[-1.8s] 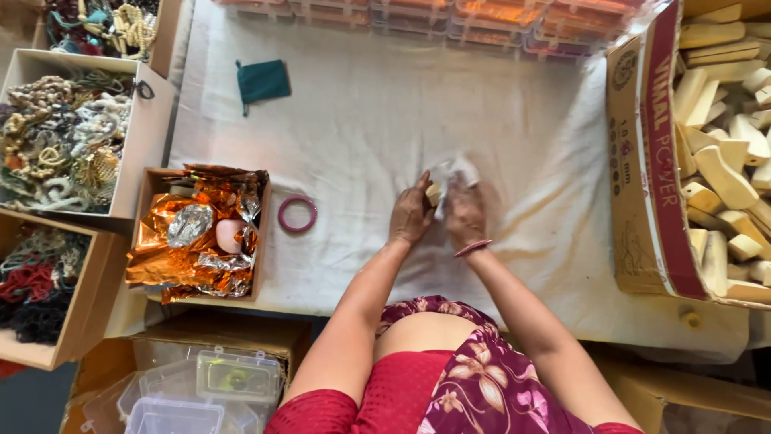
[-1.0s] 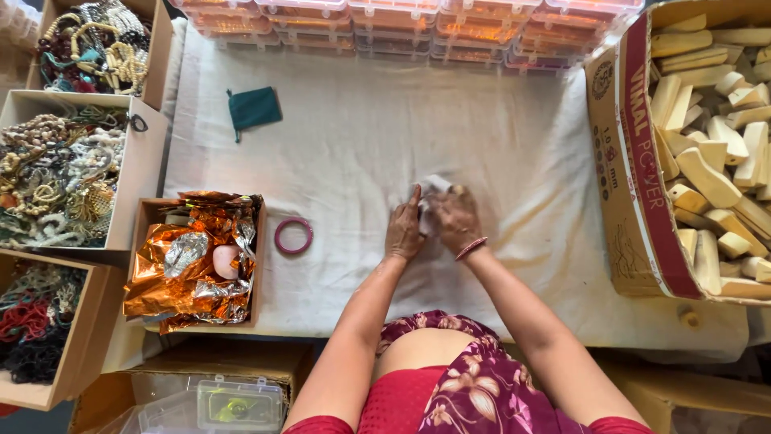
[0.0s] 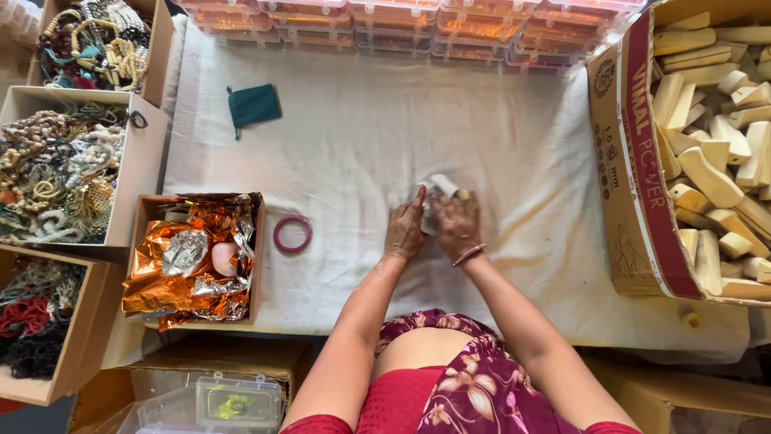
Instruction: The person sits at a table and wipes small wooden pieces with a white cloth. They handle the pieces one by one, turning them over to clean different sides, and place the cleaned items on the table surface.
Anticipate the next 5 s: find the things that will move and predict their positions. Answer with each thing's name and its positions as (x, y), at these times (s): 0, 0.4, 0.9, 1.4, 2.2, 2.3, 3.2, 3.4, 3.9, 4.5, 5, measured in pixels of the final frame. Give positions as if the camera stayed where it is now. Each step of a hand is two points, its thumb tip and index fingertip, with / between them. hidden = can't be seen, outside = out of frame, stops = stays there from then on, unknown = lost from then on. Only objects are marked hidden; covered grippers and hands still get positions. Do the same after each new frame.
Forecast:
white cloth: (438, 190) (456, 183) (439, 190) (447, 181) (450, 182) (436, 195) (448, 183) (425, 205) (434, 193) (417, 200) (444, 182)
wide wooden block: (443, 203) (434, 210) (446, 205) (440, 211) (431, 219) (426, 220) (428, 219) (438, 205) (422, 211) (429, 207) (423, 211)
left hand: (419, 220)/(420, 186) (426, 216)/(421, 185) (426, 221)/(423, 186) (439, 215)/(449, 181) (420, 207)/(430, 215) (419, 209)/(431, 215) (418, 210)/(430, 216) (413, 212)/(429, 217) (419, 223)/(406, 187) (409, 224)/(402, 191) (415, 225)/(402, 193)
right hand: (437, 215)/(431, 195) (446, 208)/(439, 190) (441, 211)/(444, 188) (448, 210)/(448, 188) (448, 218)/(437, 196) (444, 222)/(437, 199) (442, 219)/(436, 195) (431, 228)/(426, 209) (438, 220)/(430, 202) (427, 219)/(418, 207) (439, 207)/(437, 197)

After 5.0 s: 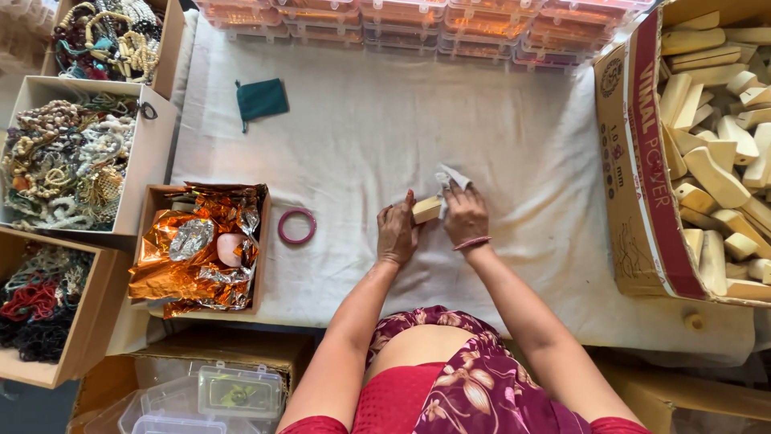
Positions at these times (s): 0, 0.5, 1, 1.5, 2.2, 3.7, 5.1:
white cloth: (449, 181) (420, 199) (449, 208) (444, 206) (444, 202) (445, 186) (446, 192)
wide wooden block: (428, 210) (442, 201) (436, 222) (455, 205) (453, 204) (427, 218) (420, 222)
left hand: (420, 223)/(407, 191) (418, 224)/(411, 190) (445, 221)/(444, 218) (441, 224)/(443, 218) (438, 223)/(440, 217) (401, 195)/(430, 205) (396, 198)/(429, 207)
right hand: (444, 206)/(442, 195) (432, 222)/(424, 210) (462, 227)/(450, 214) (465, 222)/(460, 209) (449, 228)/(448, 208) (450, 213)/(441, 197) (431, 218)/(434, 211)

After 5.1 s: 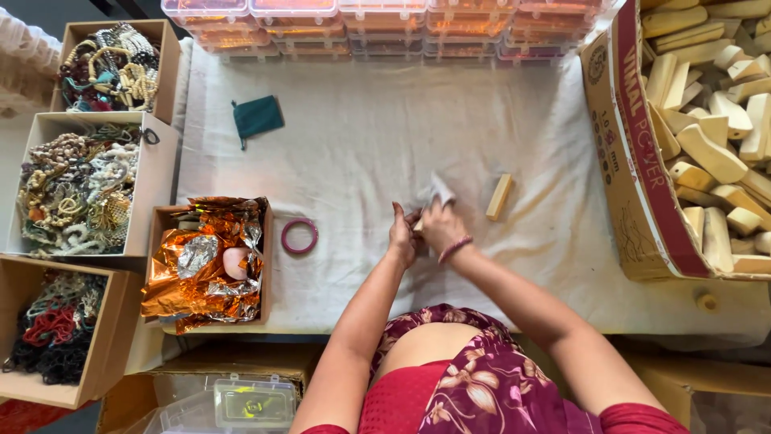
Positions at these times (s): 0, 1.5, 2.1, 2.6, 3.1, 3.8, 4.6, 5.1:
white cloth: (440, 193) (461, 176) (422, 201) (433, 198) (429, 207) (422, 221) (425, 217) (427, 211)
wide wooden block: (419, 224) (408, 212) (384, 203) stops
narrow wooden block: (499, 197) (499, 197) (439, 203) hidden hidden (435, 208) hidden hidden
left hand: (393, 202)/(426, 208) (406, 223)/(387, 198) (422, 205)/(436, 208) (419, 210)/(432, 222) (419, 210)/(432, 217) (422, 212)/(432, 221) (403, 200)/(432, 216) (400, 200)/(428, 224)
right hand: (427, 219)/(430, 212) (465, 193)/(462, 187) (432, 228)/(433, 213) (437, 222)/(431, 211) (436, 232)/(434, 219) (430, 232)/(428, 209) (431, 234)/(420, 224) (422, 230)/(423, 224)

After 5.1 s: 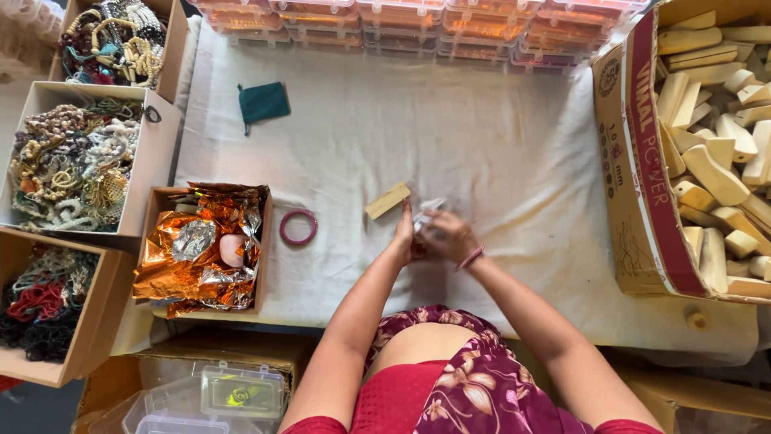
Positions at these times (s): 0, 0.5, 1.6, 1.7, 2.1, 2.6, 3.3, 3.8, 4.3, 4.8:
white cloth: (429, 213) (445, 202) (441, 202) (452, 191) (441, 204) (422, 223) (443, 202) (416, 206) (453, 187) (450, 185)
narrow wooden block: hidden (426, 225) (427, 226) (431, 225) (424, 225) (423, 215) (421, 227) (415, 188) (437, 219) (436, 213)
left hand: (402, 200)/(428, 226) (404, 200)/(431, 227) (422, 205)/(441, 223) (428, 209)/(441, 222) (408, 205)/(430, 215) (414, 206)/(427, 215) (424, 209)/(428, 219) (407, 186)/(420, 179) (432, 187)/(445, 183) (432, 191)/(443, 197)
right hand: (423, 232)/(424, 226) (431, 223)/(433, 216) (438, 207)/(440, 200) (446, 198)/(447, 189) (433, 223)/(432, 205) (417, 241)/(419, 218) (442, 206)/(440, 192) (413, 230)/(420, 195) (446, 195)/(459, 172) (449, 190)/(462, 168)

